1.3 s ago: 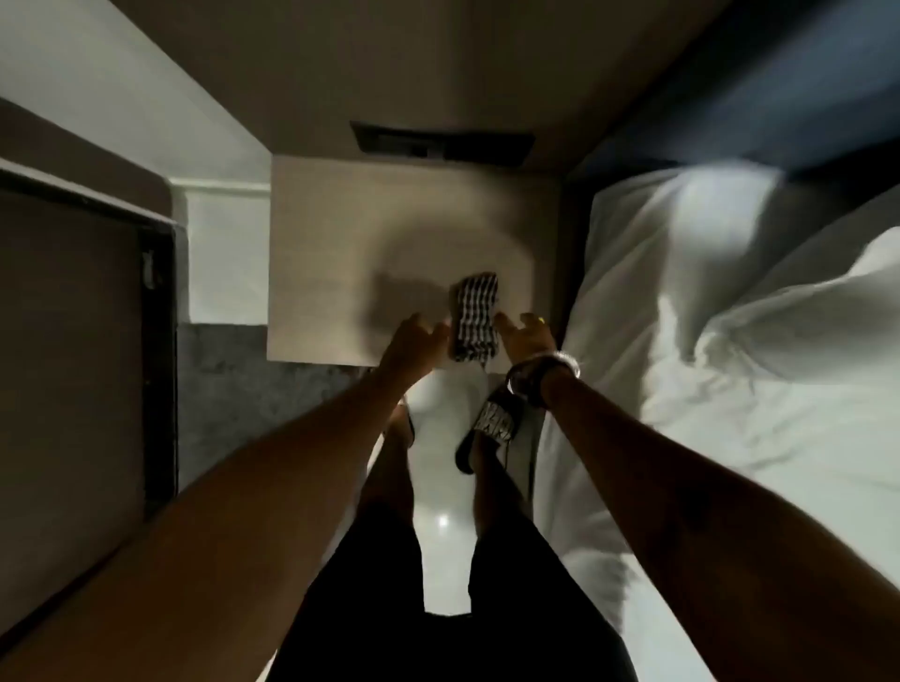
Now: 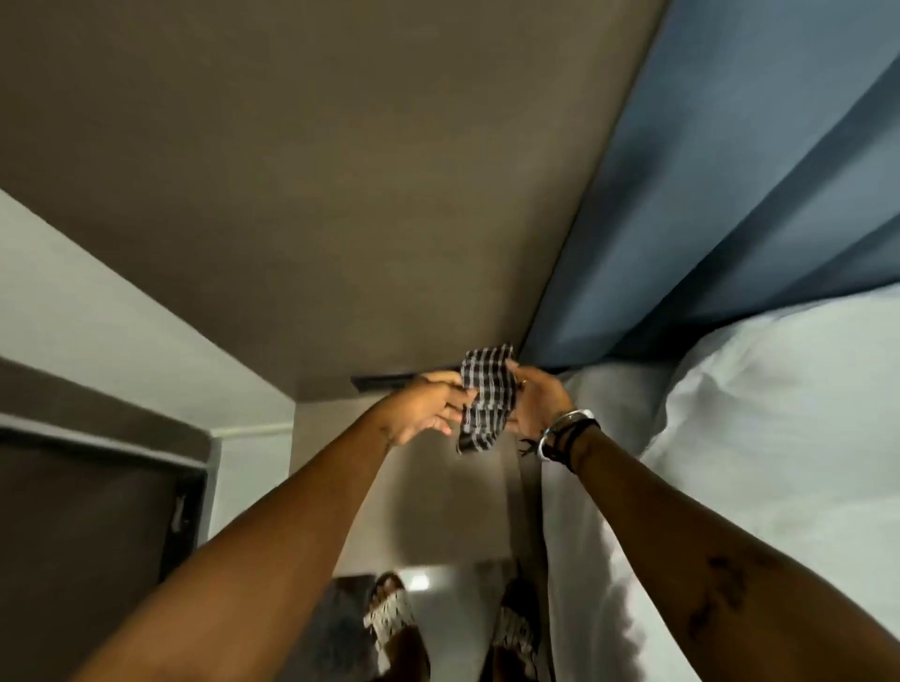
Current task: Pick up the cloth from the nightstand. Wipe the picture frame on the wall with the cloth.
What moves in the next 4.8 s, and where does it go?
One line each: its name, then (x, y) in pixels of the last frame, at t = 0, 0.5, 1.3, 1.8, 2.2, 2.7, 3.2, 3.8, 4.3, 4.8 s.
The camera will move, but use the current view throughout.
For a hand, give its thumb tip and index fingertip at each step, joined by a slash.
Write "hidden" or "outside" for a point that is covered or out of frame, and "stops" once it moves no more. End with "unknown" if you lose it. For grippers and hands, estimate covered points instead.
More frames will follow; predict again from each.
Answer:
black and white checkered cloth: (487, 397) (886, 113) hidden hidden hidden hidden hidden hidden hidden hidden
left hand: (473, 397)/(474, 393) (874, 84)/(838, 108) unknown
right hand: (503, 364)/(483, 375) outside/(827, 55) unknown

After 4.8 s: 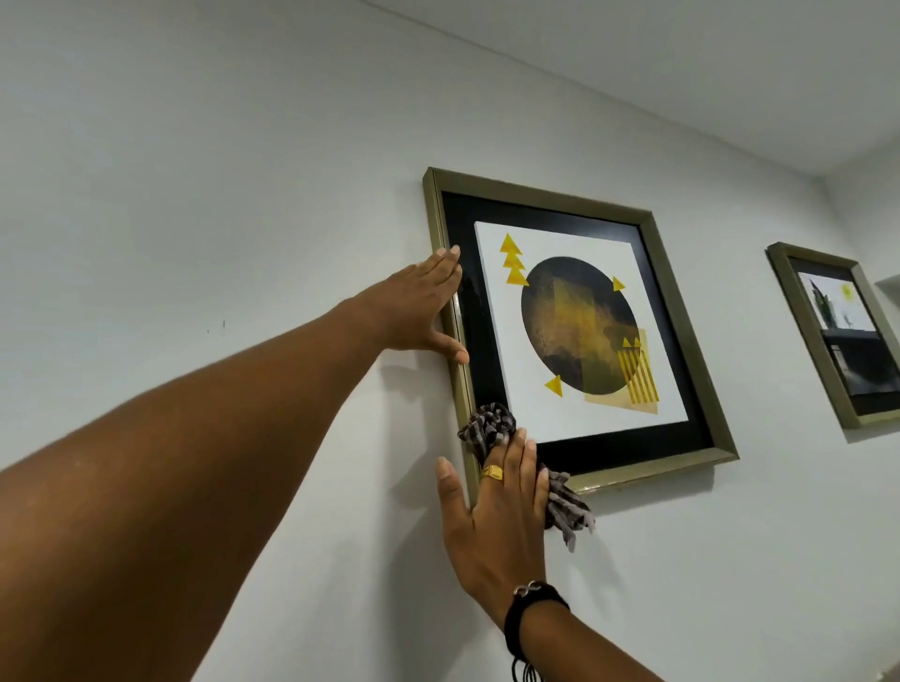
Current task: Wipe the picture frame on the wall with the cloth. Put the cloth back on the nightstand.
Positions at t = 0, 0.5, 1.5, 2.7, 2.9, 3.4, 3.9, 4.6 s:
black and white checkered cloth: (515, 464) (496, 341) (509, 447) (575, 453) (520, 464) outside hidden hidden
left hand: (467, 356)/(459, 264) (453, 306)/(459, 262) (468, 374)/(461, 261) (470, 379)/(462, 274) (462, 453)/(452, 351) outside unknown
right hand: (449, 467)/(512, 424) (420, 342)/(483, 303) (462, 500)/(498, 414) (574, 478)/(577, 482) (531, 487)/(526, 502) outside unknown

